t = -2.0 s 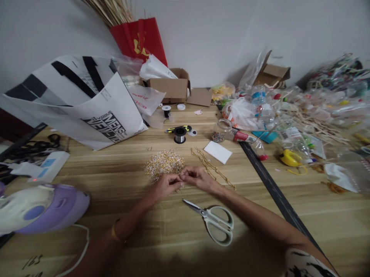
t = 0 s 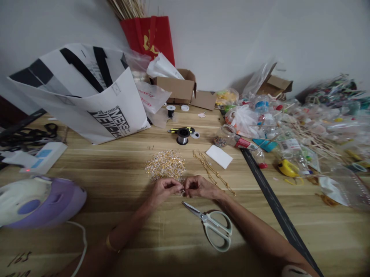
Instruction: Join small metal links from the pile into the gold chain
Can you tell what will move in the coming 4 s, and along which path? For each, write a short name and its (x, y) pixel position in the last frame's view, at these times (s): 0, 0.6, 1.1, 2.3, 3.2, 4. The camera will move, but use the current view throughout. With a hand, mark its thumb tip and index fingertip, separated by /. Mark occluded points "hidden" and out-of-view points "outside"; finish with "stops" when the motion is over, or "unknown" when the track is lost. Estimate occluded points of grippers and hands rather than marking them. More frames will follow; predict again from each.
right hand: (184, 195)/(187, 194) (185, 191)/(185, 192) (184, 188)/(186, 190) (185, 187)/(186, 191) stops

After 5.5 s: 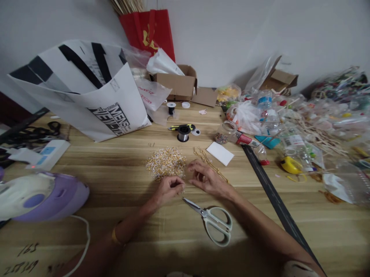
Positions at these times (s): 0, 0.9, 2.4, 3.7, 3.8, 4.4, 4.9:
right hand: (190, 182)/(187, 176) (187, 187)/(186, 189) (188, 188)/(187, 192) (184, 194)/(184, 193) (184, 193)/(185, 193) (186, 193)/(188, 195) (186, 191)/(184, 191)

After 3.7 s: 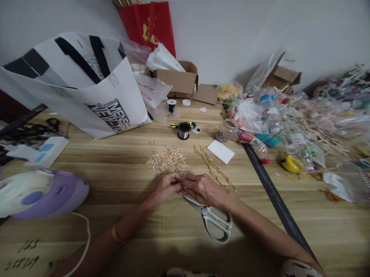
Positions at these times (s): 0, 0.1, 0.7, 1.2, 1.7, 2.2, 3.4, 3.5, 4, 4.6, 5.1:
left hand: (187, 186)/(181, 185) (187, 187)/(183, 184) (186, 187)/(184, 185) (186, 189)/(181, 185) (187, 187)/(182, 186) (184, 186)/(185, 188) (183, 182)/(184, 185) (183, 182)/(184, 184) (183, 182)/(184, 183) (186, 181)/(184, 180) (184, 180)/(183, 177)
right hand: (184, 192)/(184, 191) (184, 191)/(185, 191) (186, 191)/(188, 193) (187, 189)/(184, 189) (190, 185)/(187, 186) (185, 185)/(184, 182) (185, 183)/(184, 185) (185, 183)/(184, 184) (184, 183)/(184, 185) (186, 182)/(184, 182) (186, 180)/(185, 181)

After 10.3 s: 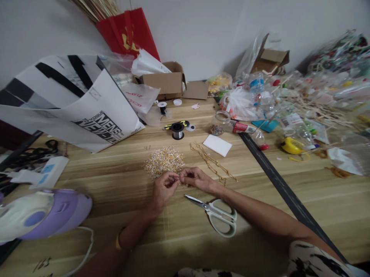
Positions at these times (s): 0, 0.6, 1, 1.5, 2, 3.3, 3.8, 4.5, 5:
left hand: (178, 181)/(179, 179) (181, 183)/(184, 183) (178, 182)/(181, 183) (179, 181)/(179, 184) (180, 181)/(181, 183) (181, 184)/(183, 185) (181, 186)/(184, 188) (177, 179)/(177, 181) (177, 178)/(174, 179)

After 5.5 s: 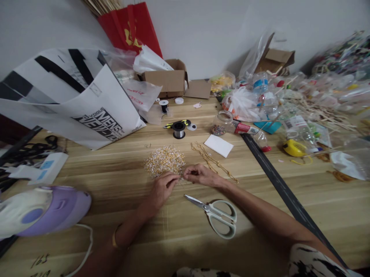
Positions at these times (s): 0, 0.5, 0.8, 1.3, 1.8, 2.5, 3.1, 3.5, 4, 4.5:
left hand: (177, 180)/(182, 179) (176, 180)/(178, 184) (177, 184)/(177, 187) (177, 184)/(179, 187) (177, 184)/(177, 187) (180, 177)/(180, 181) (185, 181)/(182, 184) stops

